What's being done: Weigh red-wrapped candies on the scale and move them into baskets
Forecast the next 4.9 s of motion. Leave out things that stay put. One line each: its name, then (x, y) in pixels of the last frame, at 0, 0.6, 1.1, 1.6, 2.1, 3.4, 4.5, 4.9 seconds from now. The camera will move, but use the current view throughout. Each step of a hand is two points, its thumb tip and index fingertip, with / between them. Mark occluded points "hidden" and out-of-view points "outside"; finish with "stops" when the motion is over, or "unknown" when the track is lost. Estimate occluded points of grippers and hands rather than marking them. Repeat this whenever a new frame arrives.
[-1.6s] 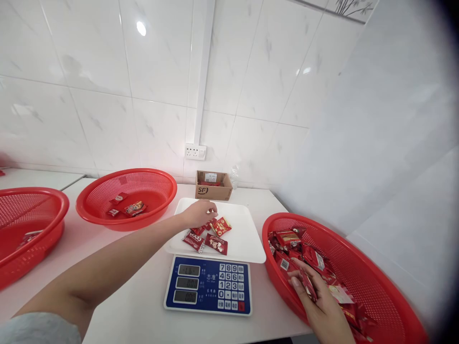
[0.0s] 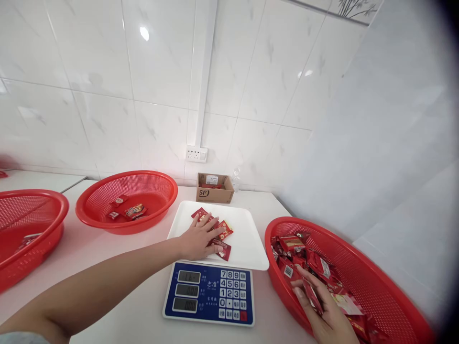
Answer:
red candy packet with gold characters: (200, 215) (207, 216) (207, 216) (209, 216) (208, 217) (211, 218) (204, 212) (204, 215)
left hand: (224, 250)/(226, 229) (206, 243)/(208, 242) (212, 241)/(212, 235) (200, 226)/(209, 226) (205, 230)/(205, 228) (208, 248)/(209, 238) (227, 246)/(228, 228) (226, 238)/(228, 237)

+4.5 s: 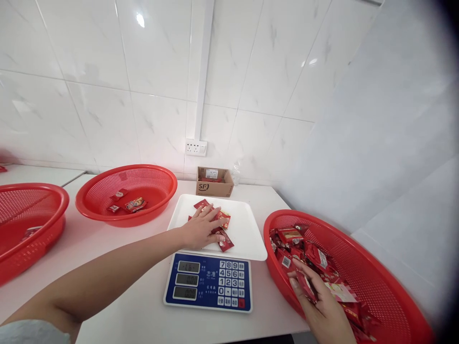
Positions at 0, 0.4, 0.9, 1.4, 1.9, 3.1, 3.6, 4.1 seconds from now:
handful of red candy packets: (305, 284) (305, 284) (305, 285) (305, 285) (305, 285) (220, 331) (216, 333) hidden
left hand: (225, 238)/(228, 221) (225, 231)/(226, 229) (223, 236)/(224, 217) (229, 242)/(225, 217) (226, 240)/(225, 215) (221, 340)/(229, 309) (220, 339)/(229, 316) (206, 302)/(216, 281)

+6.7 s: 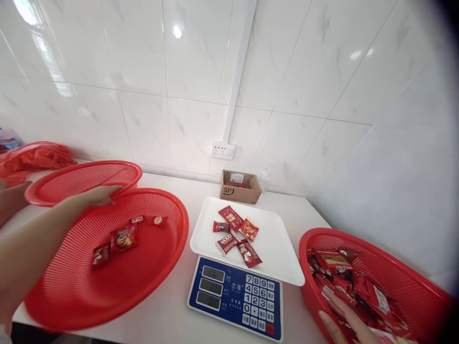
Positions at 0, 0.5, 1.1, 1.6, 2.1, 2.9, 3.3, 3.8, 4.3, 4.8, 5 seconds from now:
red candy packet with polka-dot ends: (227, 244) (227, 244) (227, 244) (227, 244) (227, 244) (237, 266) (272, 341) outside (269, 277) (258, 232) (253, 226)
red plastic basket with mixed candy packets: hidden (58, 243) (59, 240) (70, 233) (122, 199) stops

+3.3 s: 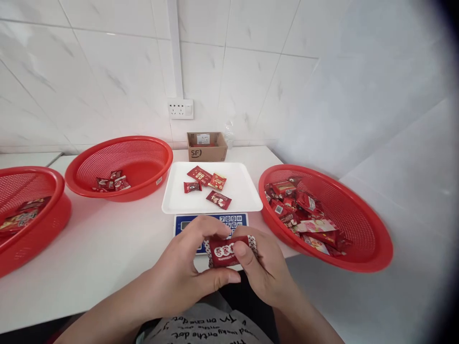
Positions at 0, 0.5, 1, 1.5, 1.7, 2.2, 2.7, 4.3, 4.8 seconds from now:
red candy packet with polka-dot ends: (229, 251) (234, 253) (225, 213) (217, 184) (212, 181) (214, 178) (215, 179) (218, 185) (224, 178)
left hand: (230, 266)/(226, 232) (218, 244)/(219, 270) (199, 196)/(208, 223) (195, 166)/(200, 158) (204, 175)/(206, 163) (210, 176)/(207, 160) (210, 178)/(208, 160) (206, 173)/(213, 167) (210, 169)/(213, 179)
right hand: (233, 242)/(238, 263) (250, 240)/(245, 271) (235, 192)/(214, 220) (222, 163)/(219, 190) (219, 159)/(211, 186) (217, 176)/(220, 157) (218, 175)/(219, 158) (221, 183)/(219, 172) (228, 164)/(230, 177)

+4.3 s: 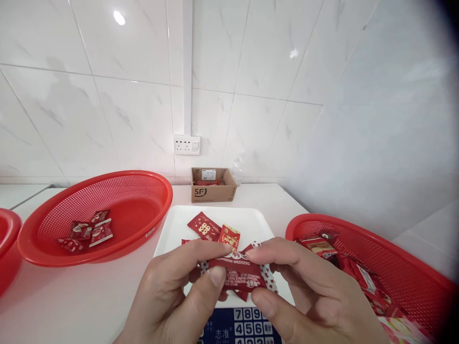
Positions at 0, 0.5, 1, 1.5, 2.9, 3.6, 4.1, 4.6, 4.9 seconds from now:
red candy packet with polka-dot ends: (238, 272) (250, 258) (242, 266) (218, 249) (208, 252) (228, 268) (243, 292) (232, 249) (240, 254)
dark red candy packet with white heart: (242, 293) (242, 293) (242, 293) (242, 293) (232, 248) (234, 241) (247, 262) (249, 266) (245, 280)
left hand: (224, 265)/(236, 252) (231, 258)/(235, 273) (222, 246)/(217, 283) (204, 233)/(213, 230) (203, 234)/(219, 247) (213, 246)/(224, 263) (238, 269)/(256, 277) (236, 275)/(252, 269) (251, 293)/(251, 272)
right hand: (251, 288)/(247, 261) (263, 248)/(266, 272) (261, 247)/(274, 285) (244, 252)/(241, 259) (247, 245)/(244, 269) (258, 274)/(243, 227) (255, 266)/(224, 280) (254, 287)/(245, 264) (248, 283)/(247, 290)

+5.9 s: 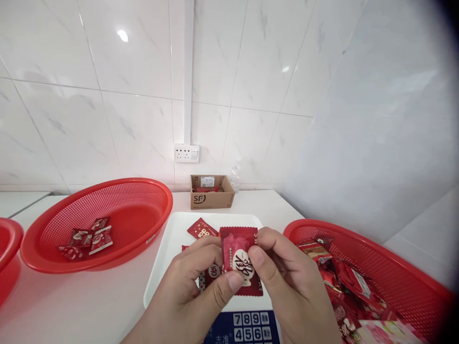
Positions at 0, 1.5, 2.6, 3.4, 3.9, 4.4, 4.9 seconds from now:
red candy packet with polka-dot ends: (211, 274) hidden (190, 207) hidden hidden hidden hidden
dark red candy packet with white heart: (241, 261) (237, 290) (176, 222) (223, 254) (219, 258) (226, 282) (215, 284)
orange-red candy packet with gold print: hidden (224, 244) (231, 239) (240, 248) (237, 253) (250, 272) (245, 273)
left hand: (244, 267)/(250, 275) (227, 258)/(227, 299) (152, 207)/(178, 217) (203, 233)/(224, 231) (229, 249)/(233, 238) (235, 290)/(243, 275) (213, 279)/(219, 261)
right hand: (250, 248)/(250, 265) (237, 285)/(255, 299) (232, 242)/(226, 238) (240, 275)/(240, 244) (239, 265)/(247, 233) (244, 277)/(240, 245) (251, 249)/(244, 217)

